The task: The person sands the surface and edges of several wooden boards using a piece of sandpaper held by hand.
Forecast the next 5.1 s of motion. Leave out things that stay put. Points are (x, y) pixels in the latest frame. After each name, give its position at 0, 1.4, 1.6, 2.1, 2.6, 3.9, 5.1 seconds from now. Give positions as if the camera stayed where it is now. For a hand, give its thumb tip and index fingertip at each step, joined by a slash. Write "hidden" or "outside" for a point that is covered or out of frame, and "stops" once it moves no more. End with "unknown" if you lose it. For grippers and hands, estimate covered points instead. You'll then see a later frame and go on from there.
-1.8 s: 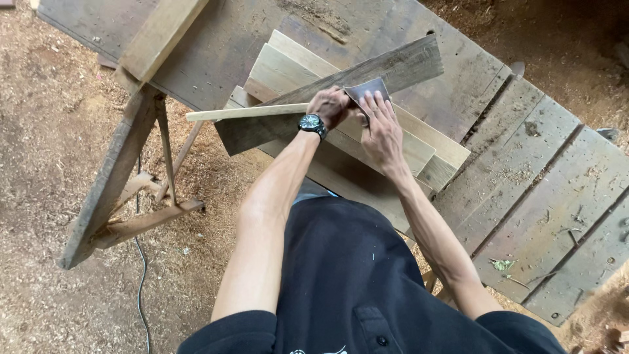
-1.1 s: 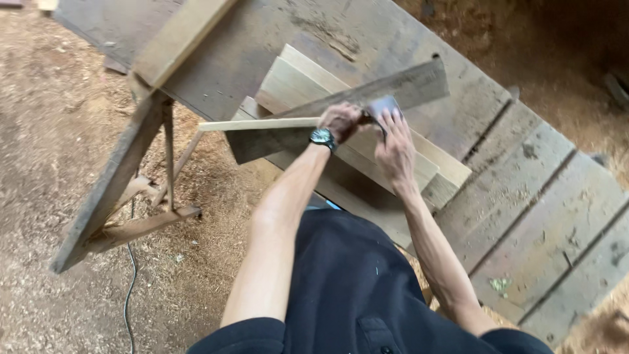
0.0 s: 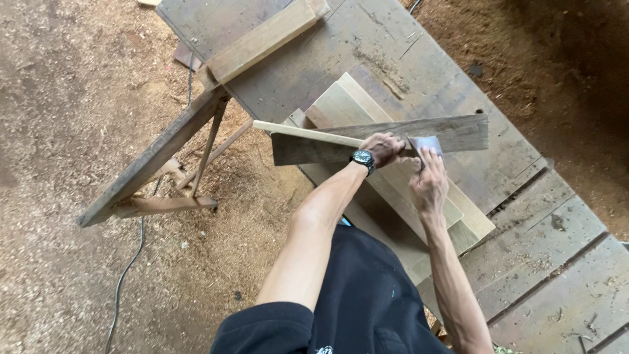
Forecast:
pale wooden board: (332, 139) (325, 142) (324, 141) (325, 142) (322, 140) (326, 135) (320, 134)
left hand: (404, 156)/(398, 147) (392, 158)/(386, 150) (392, 161)/(385, 152) (392, 160)/(389, 151) (391, 158)/(385, 151) stops
right hand: (416, 160)/(423, 148) (413, 166)/(421, 155) (414, 148)/(423, 142) (416, 163)/(424, 153) (414, 152)/(422, 157) (427, 155)/(430, 145) (412, 152)/(420, 141)

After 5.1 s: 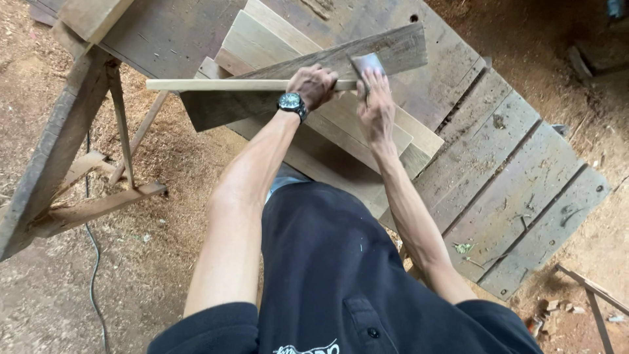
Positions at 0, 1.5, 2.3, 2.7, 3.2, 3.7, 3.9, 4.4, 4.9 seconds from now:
pale wooden board: (254, 85) (253, 83) (252, 82) (302, 142) (311, 166) (313, 174) stops
folded sandpaper: (368, 68) (363, 75) (358, 71) (400, 125) (398, 131) (396, 138) (391, 135) (392, 148) (397, 149)
left hand: (341, 95)/(329, 87) (342, 89)/(333, 79) (341, 90)/(332, 82) (378, 139)/(373, 134) (383, 150)/(377, 144) (377, 160)/(371, 149) (375, 161)/(369, 152) (372, 165)/(367, 156) (372, 166)/(367, 156)
right hand: (360, 86)/(367, 71) (355, 93)/(362, 80) (356, 92)/(360, 77) (393, 147)/(395, 132) (393, 152)/(394, 138) (392, 156)/(394, 137) (388, 151)/(388, 133) (390, 159)/(391, 145) (394, 168)/(395, 151)

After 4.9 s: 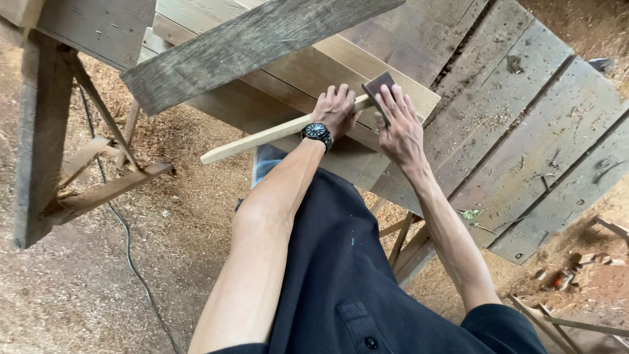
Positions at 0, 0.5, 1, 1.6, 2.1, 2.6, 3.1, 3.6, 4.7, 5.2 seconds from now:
pale wooden board: (287, 129) (288, 128) (284, 121) (283, 123) (281, 119) (285, 119) (286, 121) (288, 109) stops
folded sandpaper: (379, 88) (379, 76) (376, 88) (383, 82) (387, 96) (388, 84) (387, 86) (394, 91) (403, 83) (407, 104)
right hand: (376, 113)/(378, 91) (376, 90)/(381, 70) (380, 98)/(386, 78) (378, 96)/(388, 78) (382, 121)/(388, 102) (383, 100)/(390, 82) (384, 106)/(391, 88) (393, 107)/(400, 87) (393, 100)/(402, 82) (403, 120)/(410, 102)

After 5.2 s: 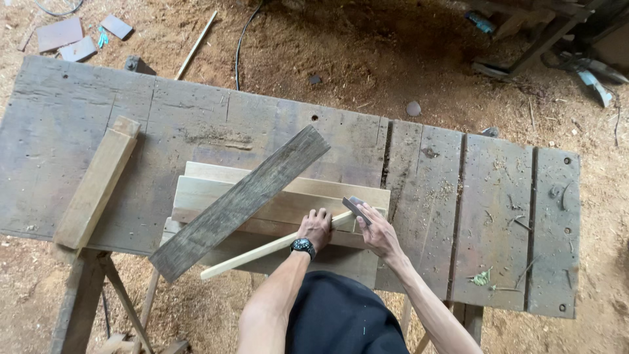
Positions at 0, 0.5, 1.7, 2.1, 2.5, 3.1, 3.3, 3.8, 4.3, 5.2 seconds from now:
pale wooden board: (279, 244) (278, 234) (277, 231) (278, 229) (282, 232) (301, 215) (307, 212) (317, 207) (309, 208) (309, 210)
folded sandpaper: (356, 206) (359, 189) (355, 195) (370, 206) (384, 231) (355, 225) (362, 222) (369, 214) (341, 266) (348, 256)
left hand: (331, 228)/(328, 217) (321, 217)/(324, 207) (328, 214)/(323, 203) (329, 212)/(322, 206) (319, 206)/(312, 201) (334, 211)/(329, 184) (311, 240)/(288, 192) (290, 235)/(286, 214) (289, 234)/(283, 213) (290, 233)/(287, 221)
right hand: (359, 218)/(358, 205) (360, 196)/(360, 206) (355, 203)/(356, 190) (375, 219)/(370, 216) (399, 228)/(395, 224) (342, 191)/(348, 176) (349, 190)/(355, 175) (363, 178)/(377, 164) (322, 231)/(314, 207) (328, 226)/(312, 204)

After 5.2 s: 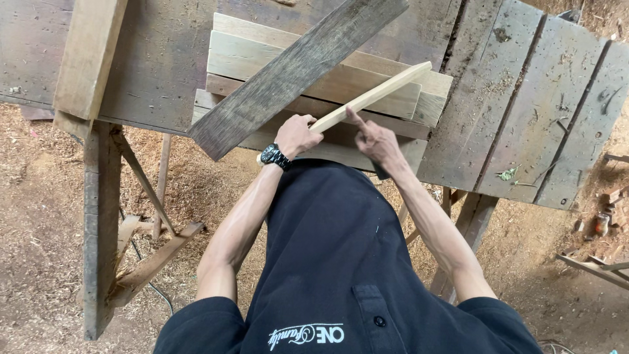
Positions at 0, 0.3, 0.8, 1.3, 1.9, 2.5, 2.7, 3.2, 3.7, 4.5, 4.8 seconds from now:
pale wooden board: (344, 112) (346, 112) (350, 112) (350, 116) (348, 117) (358, 115) (355, 112) (353, 110) (349, 110) (346, 120) (347, 130)
folded sandpaper: (380, 168) (416, 134) (428, 137) (424, 140) (405, 135) (400, 136) (392, 142) (393, 147) (417, 113) (421, 112) (429, 118)
left hand: (319, 137)/(315, 122) (319, 137)/(315, 123) (322, 139)/(317, 123) (323, 142)/(316, 120) (324, 144)/(317, 109) (323, 137)/(318, 128) (323, 134)/(316, 125) (322, 132)/(316, 125) (314, 133)/(308, 127) (308, 136)/(304, 145) (315, 147)/(319, 166)
right hand: (361, 133)/(350, 106) (424, 94)/(452, 64) (434, 97)/(457, 65) (428, 102)/(448, 71) (402, 92)/(397, 111) (411, 89)/(402, 110) (398, 100)/(409, 93) (383, 105)/(383, 77) (414, 77)/(419, 61) (415, 73)/(418, 61) (422, 76)/(416, 65)

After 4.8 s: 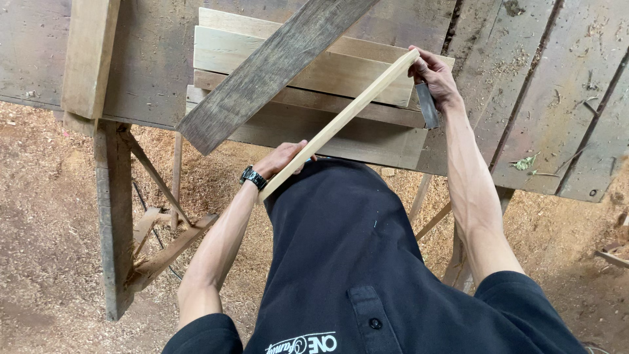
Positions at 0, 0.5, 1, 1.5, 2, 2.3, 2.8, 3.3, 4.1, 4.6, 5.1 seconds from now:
pale wooden board: (339, 123) (339, 124) (361, 87) (386, 79) (379, 91) (377, 90) (378, 102) (384, 123) (388, 99) (361, 56) (321, 114)
folded sandpaper: (427, 105) (425, 106) (386, 143) (411, 111) (410, 122) (409, 123) (419, 134) (427, 142) (426, 129) (438, 134) (427, 144)
left hand: (305, 142)/(312, 161) (310, 153)/(317, 168) (328, 123)/(339, 141) (354, 80)/(367, 76) (367, 82)/(363, 68) (358, 72)/(360, 72) (330, 43)/(328, 37) (318, 57)/(301, 15) (360, 82)/(339, 57) (373, 38)/(374, 8) (355, 99)/(363, 85)
right hand: (416, 60)/(410, 49) (415, 61)/(410, 49) (364, 91)/(359, 91) (394, 62)/(384, 68) (385, 79)/(377, 84) (383, 84)/(373, 88) (389, 101)/(381, 102) (397, 118)/(385, 119) (399, 91)/(392, 99) (462, 97)/(441, 100) (447, 138)/(438, 127)

